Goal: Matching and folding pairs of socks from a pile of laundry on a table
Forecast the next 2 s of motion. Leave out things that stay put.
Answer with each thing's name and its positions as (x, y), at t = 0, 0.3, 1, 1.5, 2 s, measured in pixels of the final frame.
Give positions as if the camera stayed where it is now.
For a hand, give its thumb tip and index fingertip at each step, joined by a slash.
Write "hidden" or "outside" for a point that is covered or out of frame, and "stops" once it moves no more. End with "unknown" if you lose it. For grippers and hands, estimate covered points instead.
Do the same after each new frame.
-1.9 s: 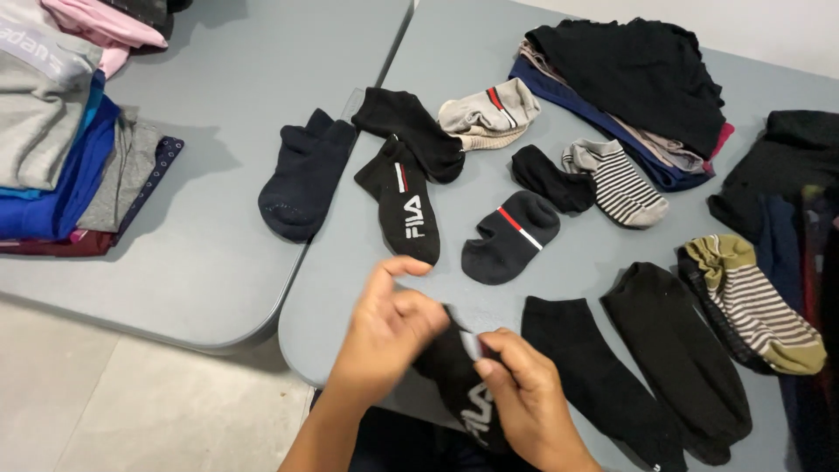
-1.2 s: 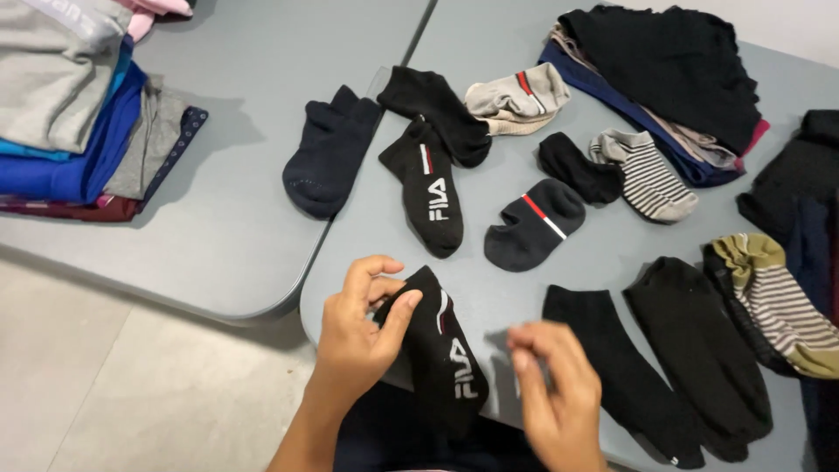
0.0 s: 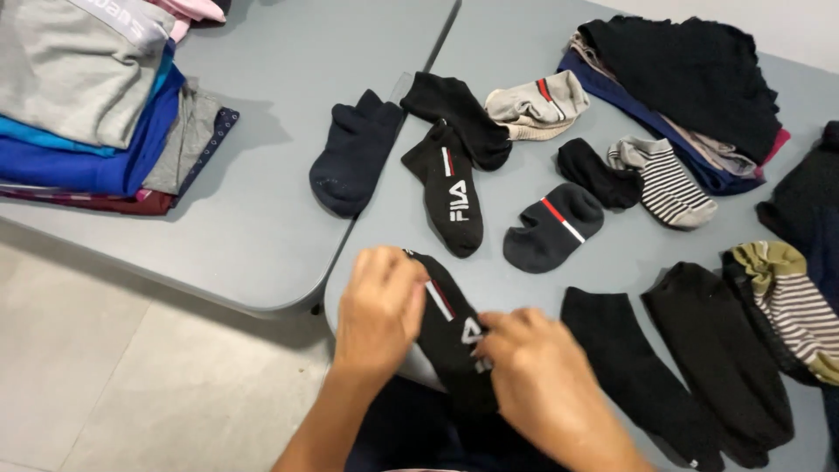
black FILA sock: (456, 334) (458, 343) (425, 344) (438, 332) (532, 342)
black FILA sock: (448, 187) (445, 182) (443, 315) (449, 318) (546, 330)
left hand: (418, 282)/(421, 280) (436, 311)/(428, 307) (403, 270)/(385, 226) (405, 277)/(397, 237) (507, 284)/(505, 241)
right hand: (506, 358)/(483, 348) (463, 264)/(445, 224) (493, 383)/(476, 368) (472, 398)/(469, 368) (616, 410)/(597, 387)

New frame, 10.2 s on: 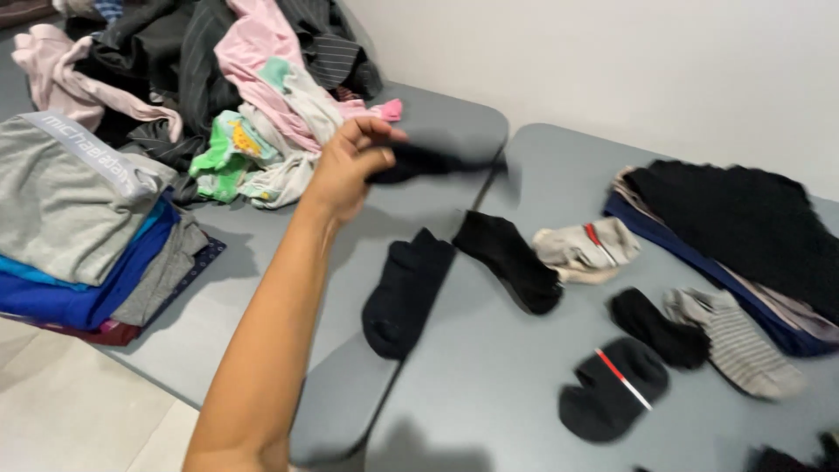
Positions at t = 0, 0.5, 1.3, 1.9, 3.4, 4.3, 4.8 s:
navy sock: (430, 163) (538, 419) outside outside outside outside outside
left hand: (393, 160)/(384, 127) (513, 345)/(488, 325) outside/(505, 468) (453, 447)/(453, 435) outside outside (408, 289)/(382, 263)

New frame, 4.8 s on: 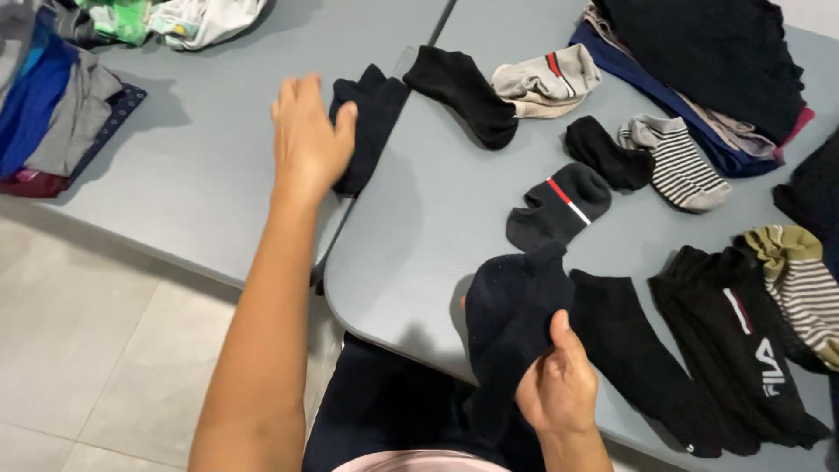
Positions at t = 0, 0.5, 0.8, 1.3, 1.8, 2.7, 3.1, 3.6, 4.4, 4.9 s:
navy sock: (367, 128) (367, 160) (481, 312) (498, 350) (515, 370) (805, 342) (773, 333) (752, 317) stops
navy sock: (511, 328) (504, 324) (538, 308) hidden hidden hidden hidden hidden hidden hidden
black ankle sock with toe lettering: (463, 94) (463, 94) (463, 94) (463, 94) (463, 94) (463, 94) (463, 94) (465, 90) (457, 265) (449, 269)
left hand: (351, 109)/(320, 83) (359, 137)/(357, 116) (466, 298)/(472, 241) (490, 333)/(478, 259) (495, 318)/(474, 320) (737, 286)/(734, 285) (667, 273)/(753, 286) (484, 157)/(474, 123) (422, 225)/(426, 221) (454, 264)/(454, 217)
right hand: (563, 316)/(521, 286) (538, 313)/(510, 283) (527, 315)/(511, 287) (500, 341)/(495, 312) (528, 463)/(521, 413) (768, 445)/(771, 380) (751, 434)/(762, 373) (752, 436)/(767, 372) (494, 353)/(473, 309) unknown

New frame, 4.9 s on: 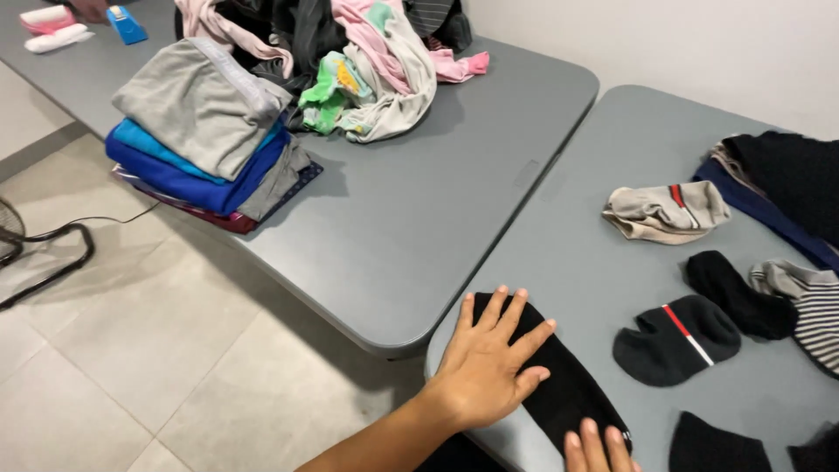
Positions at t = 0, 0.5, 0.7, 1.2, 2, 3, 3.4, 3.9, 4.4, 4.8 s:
black ankle sock with toe lettering: (557, 380) (544, 356) (544, 356) (544, 356) (544, 356) (520, 328) (520, 337) (525, 375) (651, 429) (672, 456)
black ankle sock with toe lettering: (718, 448) outside outside outside (657, 441) (529, 332) (530, 336) (541, 369) (697, 407) (751, 449)
left hand: (545, 369)/(551, 322) (503, 336)/(469, 281) (472, 311)/(461, 285) outside (552, 364)/(558, 360) (457, 325)/(458, 309) (462, 340)/(459, 307) (459, 356)/(451, 330) (529, 387)/(560, 394) (514, 392)/(550, 417)

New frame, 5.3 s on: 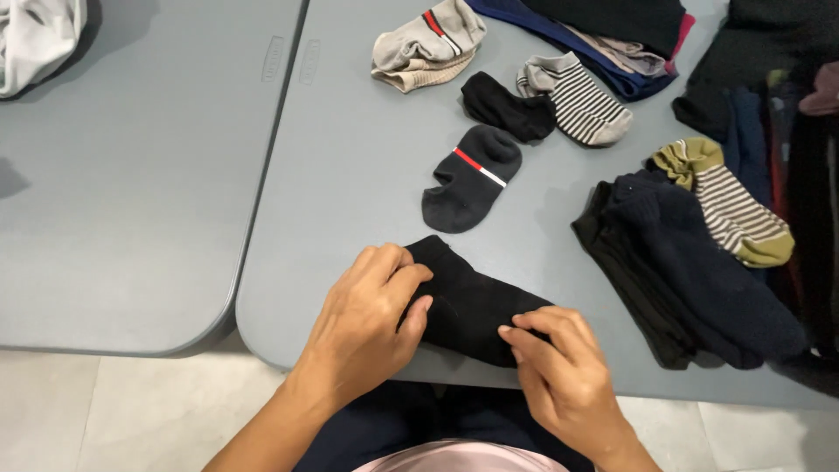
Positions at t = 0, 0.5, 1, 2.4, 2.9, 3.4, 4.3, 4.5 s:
black ankle sock with toe lettering: (469, 304) (459, 296) (488, 303) stops
left hand: (421, 298)/(427, 279) (226, 302)/(240, 299) (216, 347)/(217, 291) (455, 269)/(439, 280) (463, 257)/(468, 266) (144, 296)/(114, 243) (468, 309)/(477, 247) (595, 276)/(648, 225)
right hand: (522, 345)/(505, 332) (519, 341)/(498, 331) (448, 314)/(457, 307) unknown

